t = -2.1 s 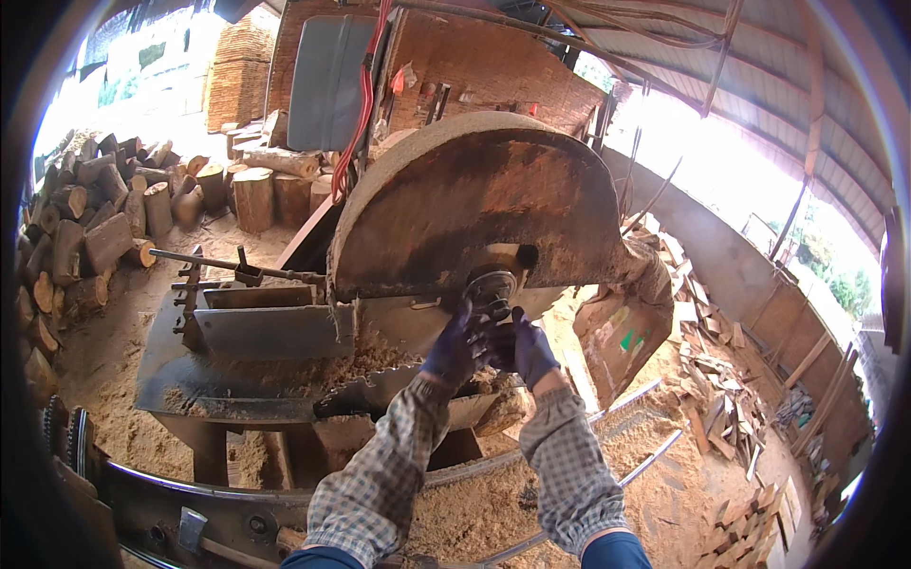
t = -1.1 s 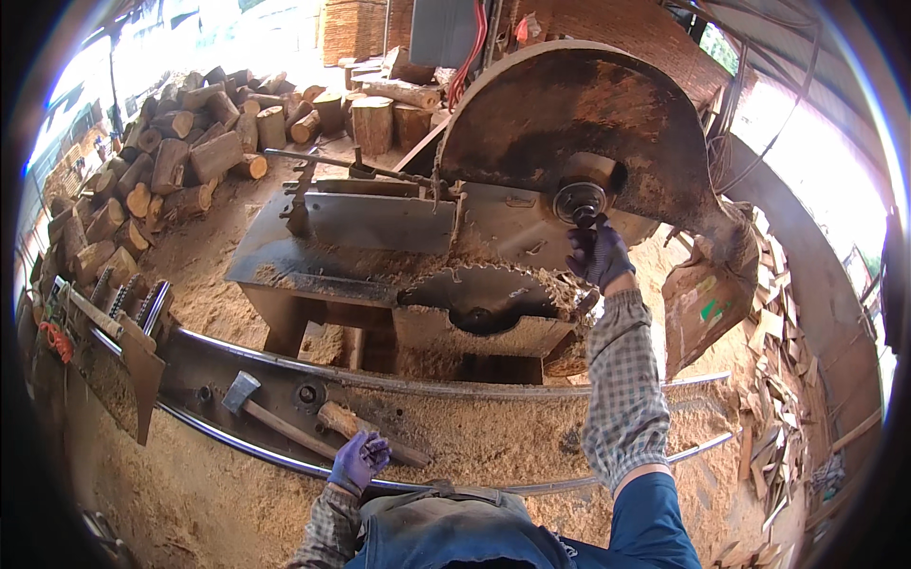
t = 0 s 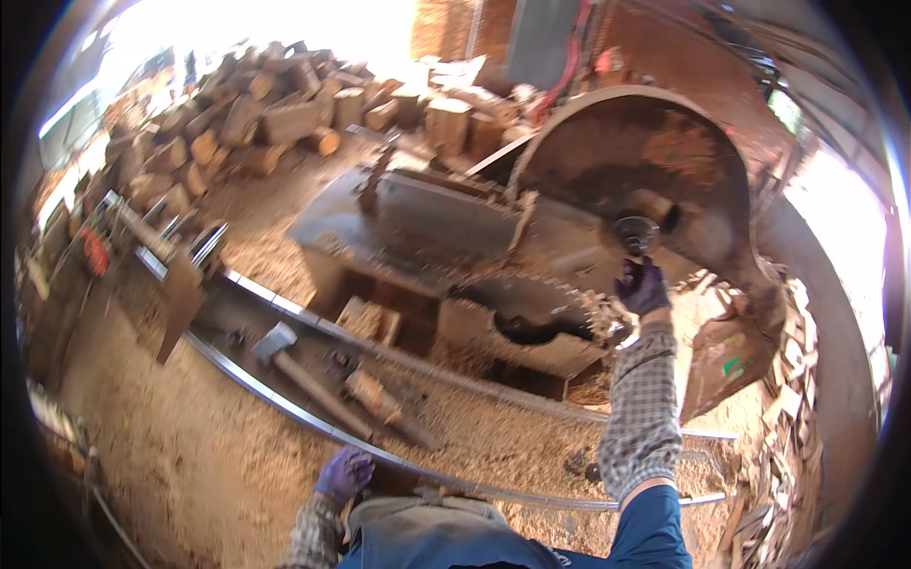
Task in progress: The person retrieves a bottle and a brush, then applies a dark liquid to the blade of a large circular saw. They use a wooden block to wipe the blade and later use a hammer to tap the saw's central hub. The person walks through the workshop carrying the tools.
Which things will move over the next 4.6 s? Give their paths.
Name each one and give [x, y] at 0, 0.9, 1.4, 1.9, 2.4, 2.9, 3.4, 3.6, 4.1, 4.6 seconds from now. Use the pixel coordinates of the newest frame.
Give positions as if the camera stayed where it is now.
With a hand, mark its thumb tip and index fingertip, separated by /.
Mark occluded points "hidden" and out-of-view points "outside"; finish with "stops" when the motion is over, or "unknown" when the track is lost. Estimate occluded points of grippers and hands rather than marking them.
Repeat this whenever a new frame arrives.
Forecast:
left hand: [340, 449]/[356, 451] [334, 466]/[345, 466] [341, 473]/[341, 471] [336, 480]/[336, 478] [337, 478]/[336, 478] [325, 478]/[324, 484] [333, 481]/[331, 484] [349, 485]/[340, 479] [340, 476]/[341, 476] [342, 476]/[340, 471]
right hand: [647, 249]/[633, 258] [635, 251]/[626, 262] [635, 250]/[634, 267] [623, 245]/[636, 259] [619, 246]/[633, 257] [618, 246]/[638, 252] [636, 240]/[615, 247] [637, 243]/[623, 256] [637, 240]/[619, 245] [621, 242]/[623, 258]

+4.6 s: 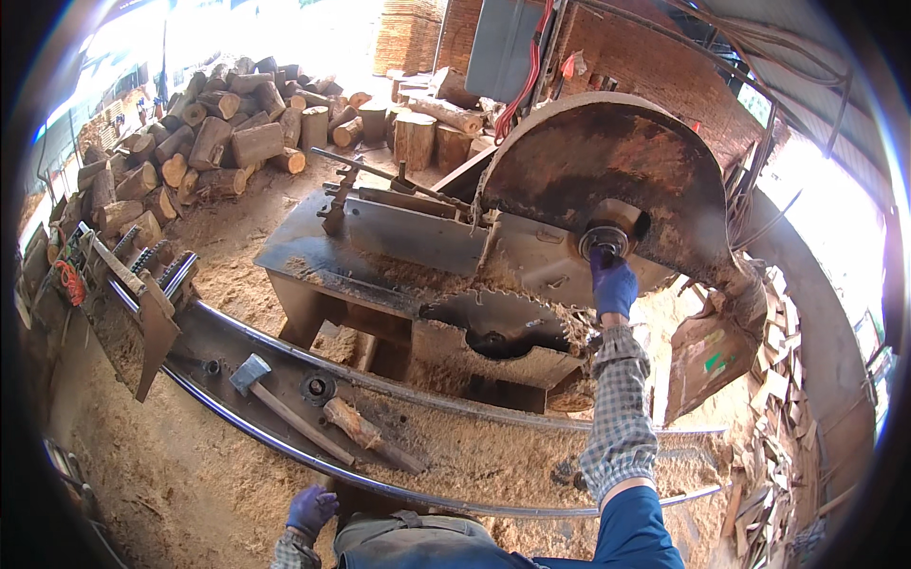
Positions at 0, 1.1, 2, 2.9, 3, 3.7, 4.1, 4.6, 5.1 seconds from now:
round steel flange washer: [317, 388] [315, 387] [317, 383] [397, 365] [449, 361] [494, 349] [493, 347] stops
small dark hex nut: [316, 385] [316, 385] [358, 398] [408, 388] [450, 381] hidden hidden [489, 358] [492, 356]
left hand: [332, 502]/[329, 496] [316, 400]/[297, 388] [328, 410]/[307, 367] [400, 386]/[394, 361] [451, 377]/[446, 364] [506, 346]/[505, 352] [488, 356]/[487, 356] [488, 345]/[489, 351] [466, 361]/[461, 364]
right hand: [595, 250]/[599, 265] [399, 468]/[408, 446] [354, 396]/[354, 399] [407, 388]/[399, 386] [455, 384]/[448, 379] [495, 363]/[490, 363] [490, 363]/[490, 364] stops

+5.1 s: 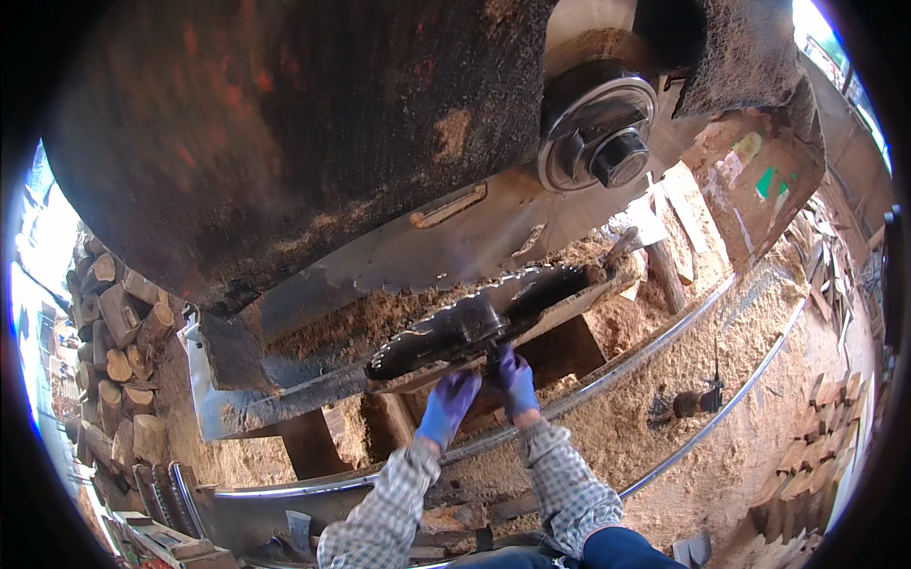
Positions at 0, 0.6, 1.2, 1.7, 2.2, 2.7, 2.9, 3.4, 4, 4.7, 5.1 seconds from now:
small dark hex nut: [497, 357] [490, 355] [492, 352] [503, 346] [490, 352] [502, 348] [494, 347] [491, 351] [489, 350] [500, 345] [506, 340]
left hand: [471, 385]/[468, 384] [411, 443]/[404, 445] stops
right hand: [495, 351]/[494, 351] [503, 342]/[483, 343] [499, 345]/[487, 342] [508, 339]/[504, 339] [503, 342]/[488, 345] [497, 344]/[496, 341] [506, 338]/[501, 336] [505, 338]/[490, 342] [511, 336]/[488, 336] [506, 338]/[494, 339] [512, 335]/[504, 332]

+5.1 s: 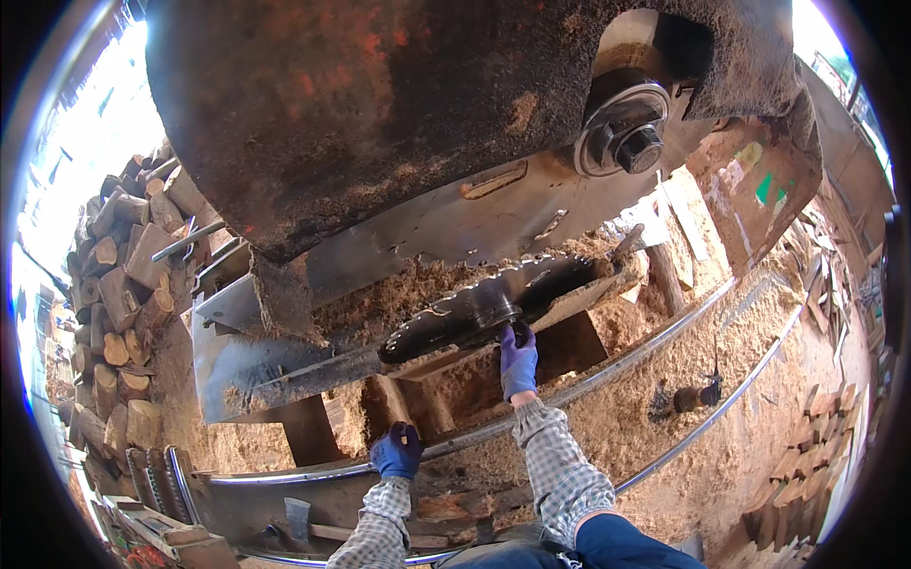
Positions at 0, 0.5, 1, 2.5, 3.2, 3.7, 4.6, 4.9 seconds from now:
long black ring wrench: hidden hidden hidden [261, 542] [261, 542] [265, 542] [270, 526] [275, 545]
left hand: [411, 430]/[405, 432] [413, 430]/[407, 433] [412, 430]/[405, 430] [411, 433]/[403, 431] [389, 486]/[381, 482] [288, 531]/[282, 536] [270, 514]/[272, 515] [280, 542]/[280, 538]
right hand: [519, 325]/[512, 323] [506, 327]/[500, 332] [514, 332]/[501, 343] [519, 326]/[498, 336] [512, 506]/[509, 477] [509, 493]/[511, 467] [505, 491]/[503, 469] [507, 485]/[505, 467]

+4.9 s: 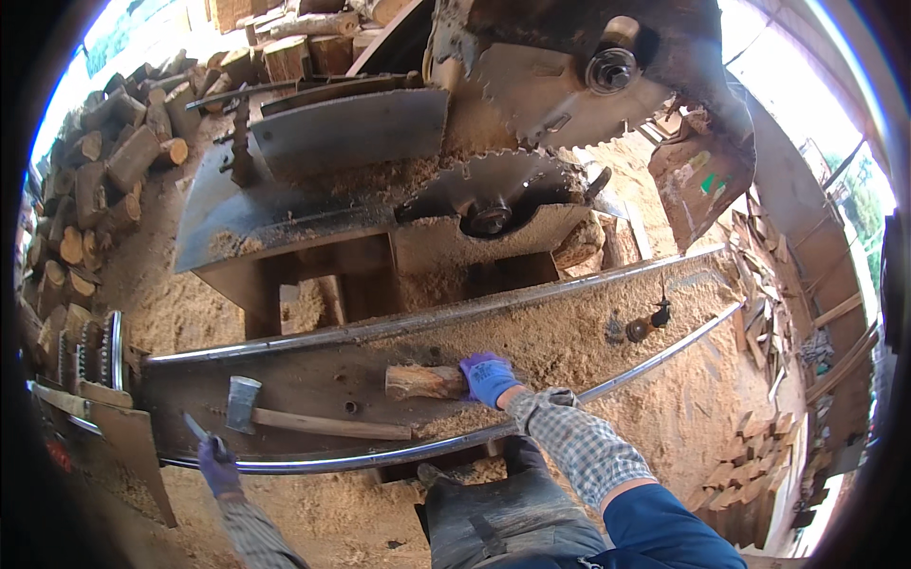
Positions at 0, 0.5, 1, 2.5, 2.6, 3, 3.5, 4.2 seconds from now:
long black ring wrench: [204, 435] [437, 352] [565, 288] [585, 211] [576, 212] [531, 218] [526, 190] [521, 208]
wooden club mallet: [438, 383] [506, 345] [564, 337] [564, 337] [564, 337] [564, 337] [564, 337] [535, 366]
left hand: [208, 441]/[208, 436] [437, 427]/[414, 396] [532, 366]/[525, 346] [502, 253]/[503, 260] [510, 257]/[519, 269] [476, 250]/[488, 246] [475, 241]/[485, 238] [477, 233]/[478, 230]
right hand: [468, 386]/[467, 368] [484, 378]/[478, 382] [607, 345]/[622, 339] [588, 212]/[581, 219] [577, 210]/[571, 216] [520, 214]/[513, 217] [523, 190]/[515, 189] [542, 387]/[543, 361]

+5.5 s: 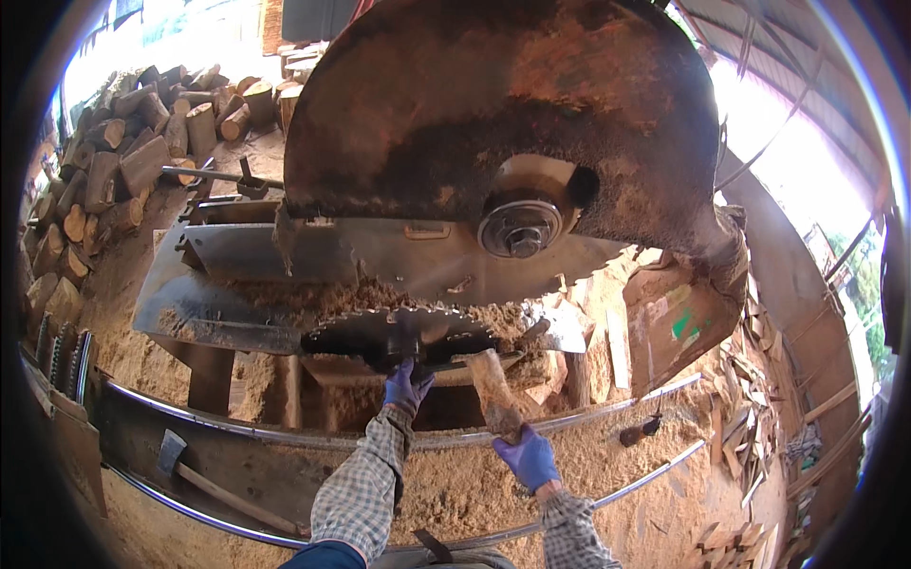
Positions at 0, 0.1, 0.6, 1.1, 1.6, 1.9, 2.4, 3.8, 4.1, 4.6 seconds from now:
long black ring wrench: [441, 367] [448, 368] [583, 343] [602, 162] [618, 195] [604, 245] [619, 227] [553, 154] [607, 167] [619, 182]
wooden club mallet: [501, 405] [509, 413] [595, 480] [567, 500] hidden [715, 327] [677, 462] [646, 476] [652, 449] [642, 420]
left hand: [406, 354]/[409, 351] [411, 361]/[414, 357] [490, 326]/[504, 333] [521, 206]/[535, 207] [540, 202]/[546, 212] [539, 203]/[548, 205] [516, 204]/[532, 220] [492, 209]/[536, 209] [512, 210]/[543, 225] [510, 209]/[552, 214]
right hand: [497, 441]/[517, 425] [494, 452]/[515, 438] [571, 491]/[573, 494] [537, 501]/[540, 500] [785, 303]/[822, 262] [680, 353]/[697, 351] [648, 437]/[633, 438] [595, 473]/[600, 457] [594, 446]/[600, 429] [588, 418]/[595, 407]

